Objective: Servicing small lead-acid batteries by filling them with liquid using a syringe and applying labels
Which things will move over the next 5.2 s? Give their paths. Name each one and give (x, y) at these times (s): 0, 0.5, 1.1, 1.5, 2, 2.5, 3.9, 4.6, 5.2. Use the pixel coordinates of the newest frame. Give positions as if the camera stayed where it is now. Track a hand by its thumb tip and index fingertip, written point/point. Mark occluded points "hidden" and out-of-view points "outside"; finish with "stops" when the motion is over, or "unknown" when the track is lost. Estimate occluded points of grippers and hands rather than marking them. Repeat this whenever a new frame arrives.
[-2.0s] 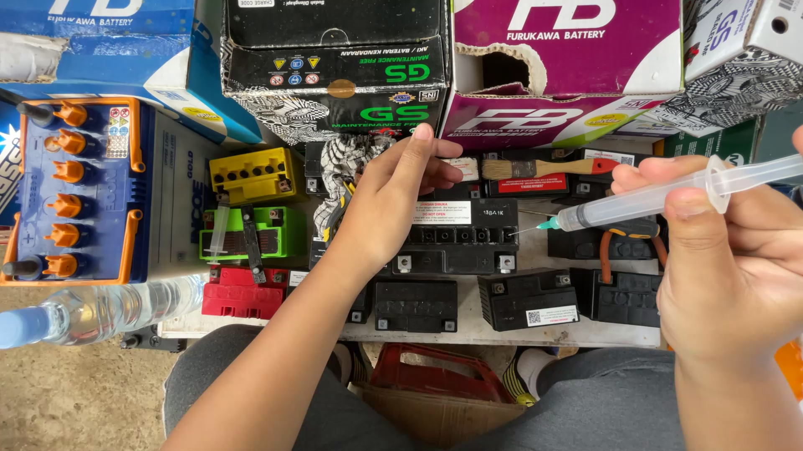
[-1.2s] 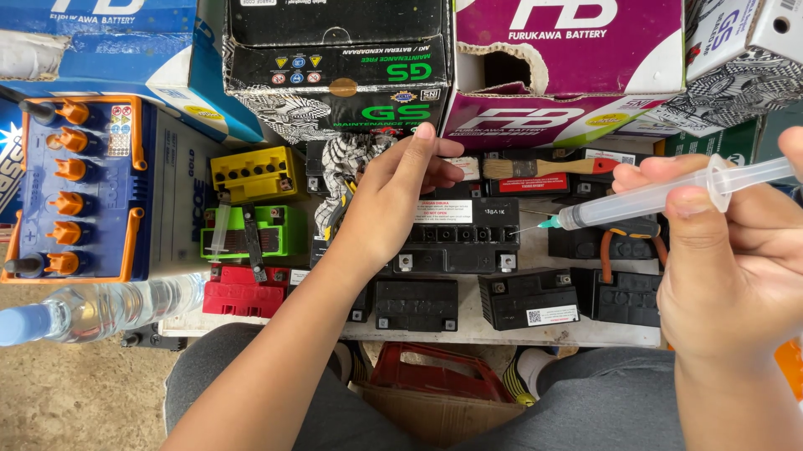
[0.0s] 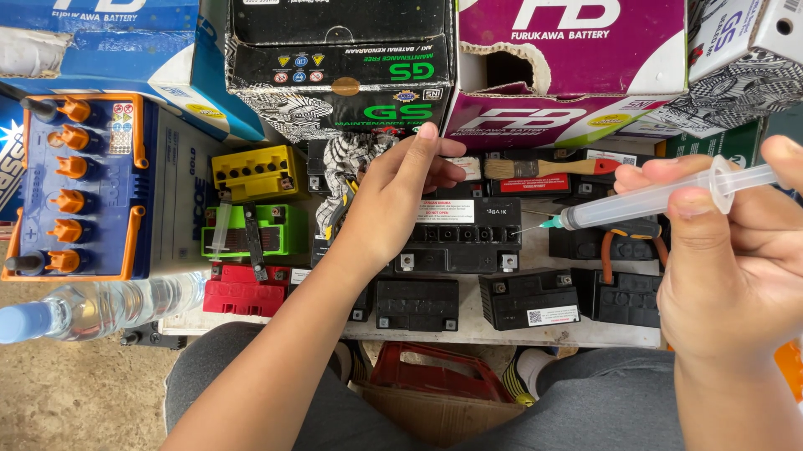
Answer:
clear plastic syringe with green needle hub: (669, 197) (665, 198) (664, 198) (666, 200) (701, 210) outside outside (778, 396) (754, 382)
left hand: (427, 130)/(466, 155) (427, 130)/(466, 155) (427, 130)/(466, 155) (427, 129)/(466, 154) (426, 129)/(461, 154) (519, 262)/(531, 245) outside/(761, 435) (726, 418)/(722, 408) (707, 396)/(699, 392)
right hand: (692, 186)/(762, 143) (690, 188)/(744, 149) (689, 191)/(744, 152) (694, 189)/(745, 145) (740, 203)/outside (778, 305)/outside (759, 438)/(780, 432) (727, 406)/(787, 391) (717, 389)/(733, 380)

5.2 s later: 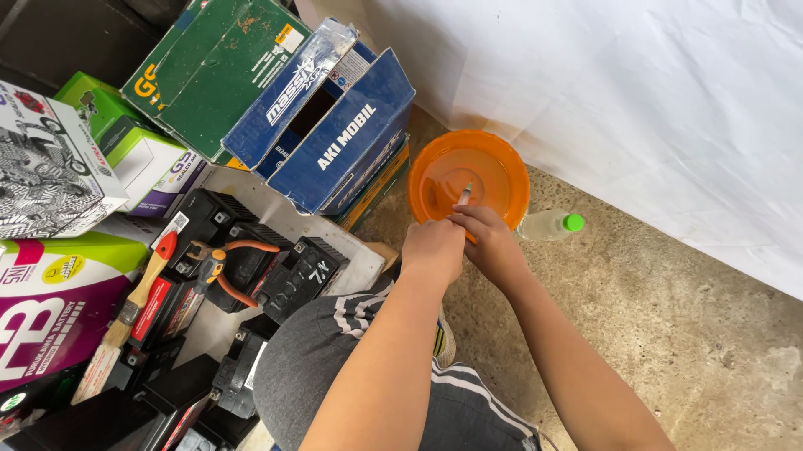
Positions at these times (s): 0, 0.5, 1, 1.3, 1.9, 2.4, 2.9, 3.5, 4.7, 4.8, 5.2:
left hand: (447, 251)/(452, 246) (449, 243)/(454, 227) (455, 215)/(452, 228) (449, 219)/(439, 204) (457, 215)/(445, 199) (455, 219)/(441, 203) (459, 217)/(442, 207) (458, 223)/(440, 215) (453, 230)/(434, 214) (452, 233)/(434, 215) (439, 236)/(429, 205)
right hand: (455, 233)/(449, 220) (458, 227)/(459, 223) (457, 225)/(453, 216) (453, 223)/(448, 215) (460, 220)/(453, 214) (461, 218)/(455, 211) (461, 216)/(456, 209) (459, 219)/(457, 210) (453, 220)/(449, 213) (452, 224)/(449, 217) (460, 224)/(458, 214)

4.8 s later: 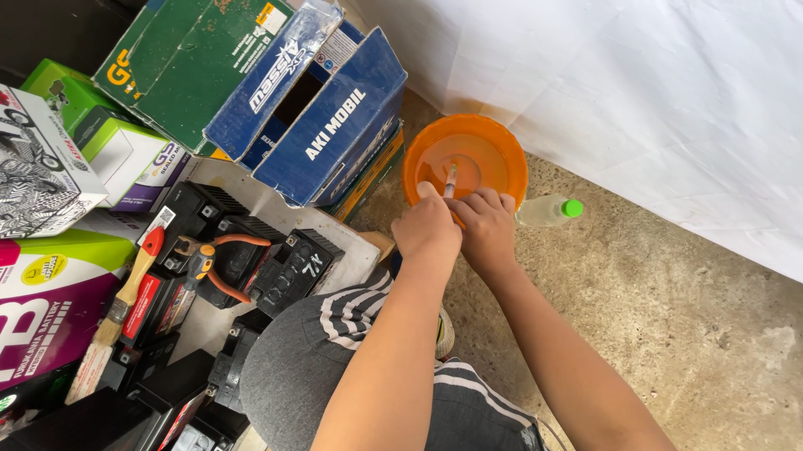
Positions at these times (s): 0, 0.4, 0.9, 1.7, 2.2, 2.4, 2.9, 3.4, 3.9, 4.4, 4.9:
clear plastic syringe with green needle hub: (449, 190) (457, 201) (460, 201) (367, 240) (109, 367) outside outside outside outside outside outside
left hand: (449, 221)/(431, 203) (436, 224)/(424, 192) (418, 229)/(424, 213) (272, 280)/(270, 280) (134, 410)/(104, 391) outside outside outside outside stops
right hand: (448, 211)/(446, 204) (457, 211)/(455, 202) (453, 213)/(465, 198) (363, 248)/(367, 226) (123, 389)/(60, 258) outside outside outside outside outside outside

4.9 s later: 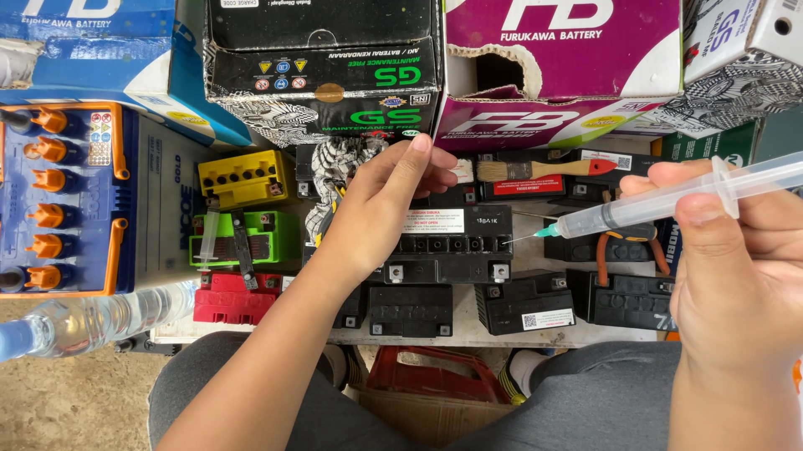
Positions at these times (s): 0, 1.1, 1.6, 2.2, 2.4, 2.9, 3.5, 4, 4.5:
right hand: (697, 192)/(673, 180) (697, 193)/(676, 179) (697, 195)/(676, 179) (696, 191)/(676, 179) (696, 192)/(675, 178) (699, 193)/(677, 178) (697, 195)/(677, 179) (697, 194)/(678, 176) (721, 195)/(681, 171)

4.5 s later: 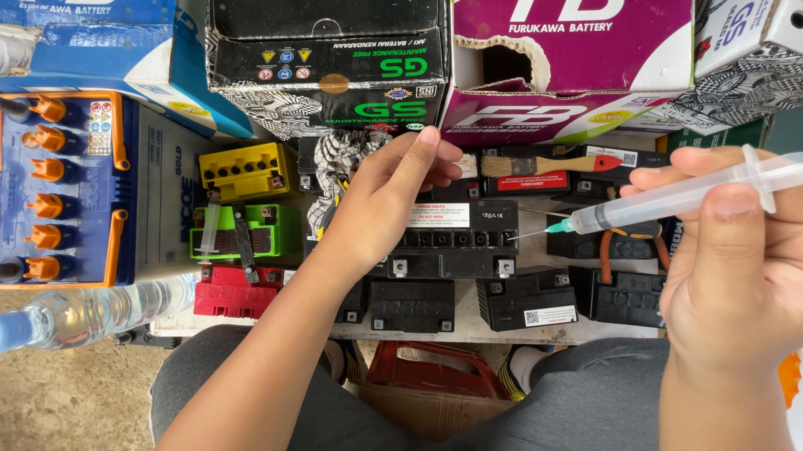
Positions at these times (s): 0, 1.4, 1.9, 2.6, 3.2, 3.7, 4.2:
clear plastic syringe with green needle hub: (696, 193) (657, 127) (660, 125) (656, 124) (664, 120) (664, 134) (655, 135)
left hand: (429, 135)/(461, 163) (564, 194)/(598, 170) (569, 201)/(604, 169) (568, 199)/(601, 172) (569, 200)/(600, 174) (577, 210)/(614, 193) (574, 217)/(605, 191)
right hand: (735, 190)/(692, 167) (709, 110)/(629, 117) (759, 81)/(747, 19) (747, 69)/(706, 46) (769, 55)/(745, 36) (773, 62)/(735, 34) (760, 67)/(708, 39)

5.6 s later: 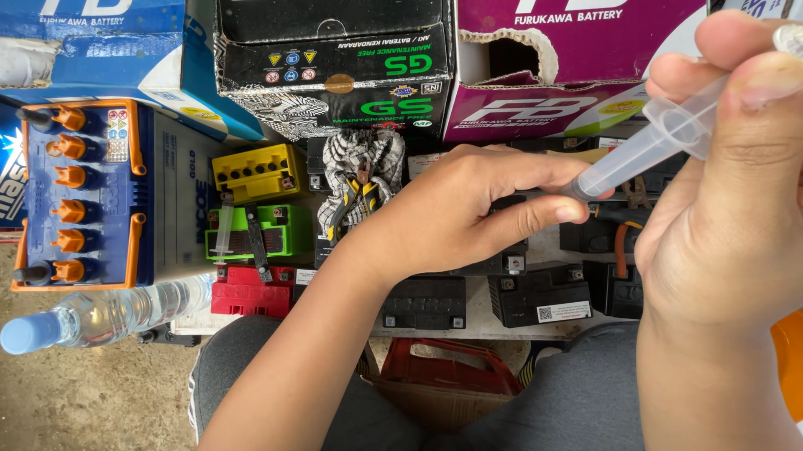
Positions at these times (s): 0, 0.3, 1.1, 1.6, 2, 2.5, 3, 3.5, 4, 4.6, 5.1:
clear plastic syringe with green needle hub: (659, 138) (662, 138) (661, 144) (676, 152) (654, 154) (652, 157) (654, 158) (655, 158) (650, 144) (755, 238) (792, 431)
left hand: (573, 216)/(610, 183) (573, 216)/(606, 194) (567, 218)/(599, 193) (577, 226)/(606, 205) (562, 227)/(588, 199) (564, 230)/(571, 222) (563, 232)/(575, 222) (564, 231)/(583, 216) (558, 227)/(581, 207) (533, 219)/(554, 169) outside
right hand: (765, 77)/(739, 78) (767, 75)/(741, 76) (776, 87)/(748, 69) outside/(761, 42) (760, 95)/(720, 97) (775, 87)/(743, 87) (779, 86)/(755, 87) (796, 82)/(765, 59) (654, 162)/(719, 27) (760, 242)/outside (761, 395)/outside

